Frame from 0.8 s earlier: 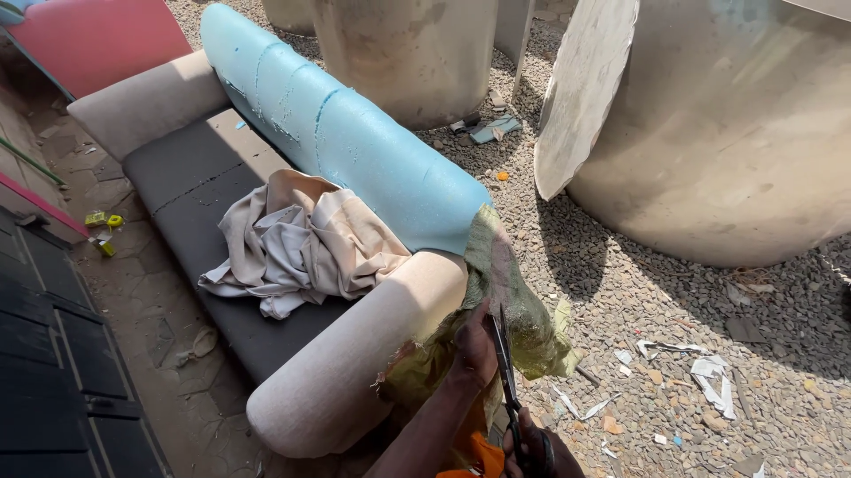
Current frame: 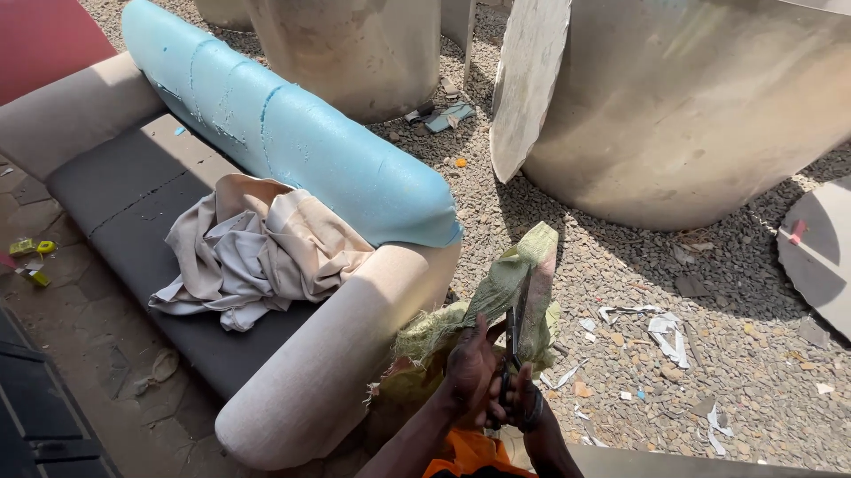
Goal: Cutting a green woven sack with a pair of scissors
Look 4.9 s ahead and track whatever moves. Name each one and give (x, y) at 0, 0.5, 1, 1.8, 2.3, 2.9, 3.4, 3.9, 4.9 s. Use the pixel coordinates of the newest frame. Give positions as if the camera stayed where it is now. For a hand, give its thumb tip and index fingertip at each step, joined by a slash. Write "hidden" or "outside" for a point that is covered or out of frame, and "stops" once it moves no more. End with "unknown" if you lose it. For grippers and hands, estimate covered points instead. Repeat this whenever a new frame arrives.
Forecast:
large black-handled scissors: (511, 356) (545, 347) (538, 341) (515, 342) (487, 366) (467, 359) (485, 303) (497, 289) (492, 287)
green woven sack: (485, 312) (494, 320) (490, 330) (465, 340) (438, 328) (422, 319) (450, 277) (459, 278) (445, 309)
left hand: (479, 318)/(472, 348) (491, 329)/(537, 330) (481, 330)/(472, 361) (428, 321)/(435, 302) (388, 309)/(416, 302) (386, 291)/(391, 283) (450, 245)/(454, 234) (465, 256)/(469, 251) (425, 316)/(444, 306)
right hand: (531, 365)/(494, 395) (562, 365)/(520, 391) (557, 357)/(516, 385) (529, 372)/(505, 398) (505, 390)/(469, 419) (480, 389)/(452, 411) (501, 334)/(493, 357) (505, 310)/(501, 342) (451, 336)/(473, 315)

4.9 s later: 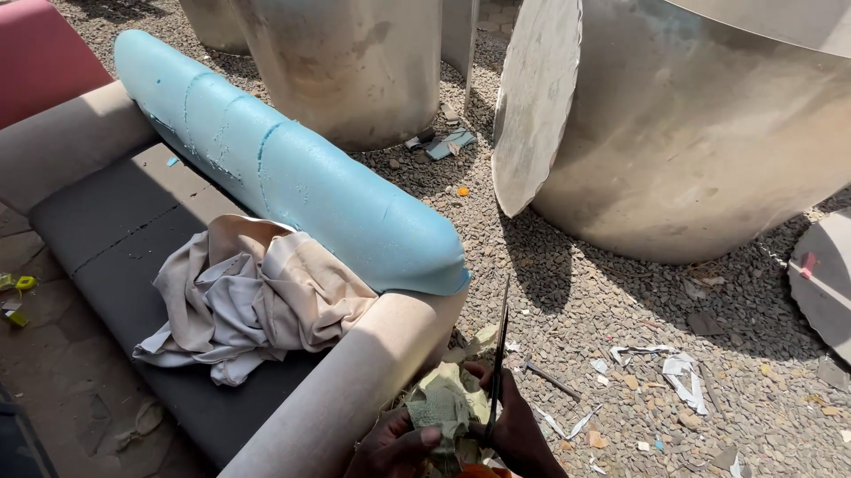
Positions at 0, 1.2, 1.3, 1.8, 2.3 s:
large black-handled scissors: (499, 361) (700, 222) (707, 233) (745, 232) (627, 68)
green woven sack: (448, 398) (608, 341) (621, 339) (630, 323) (552, 184)
left hand: (426, 410)/(446, 392) (533, 360)/(537, 364) (540, 346)/(538, 331) (521, 319)/(528, 334) (412, 156)/(413, 163)
right hand: (454, 422)/(477, 393) (713, 263)/(729, 249) (728, 277)/(742, 258) (762, 276)/(782, 259) (642, 107)/(635, 109)

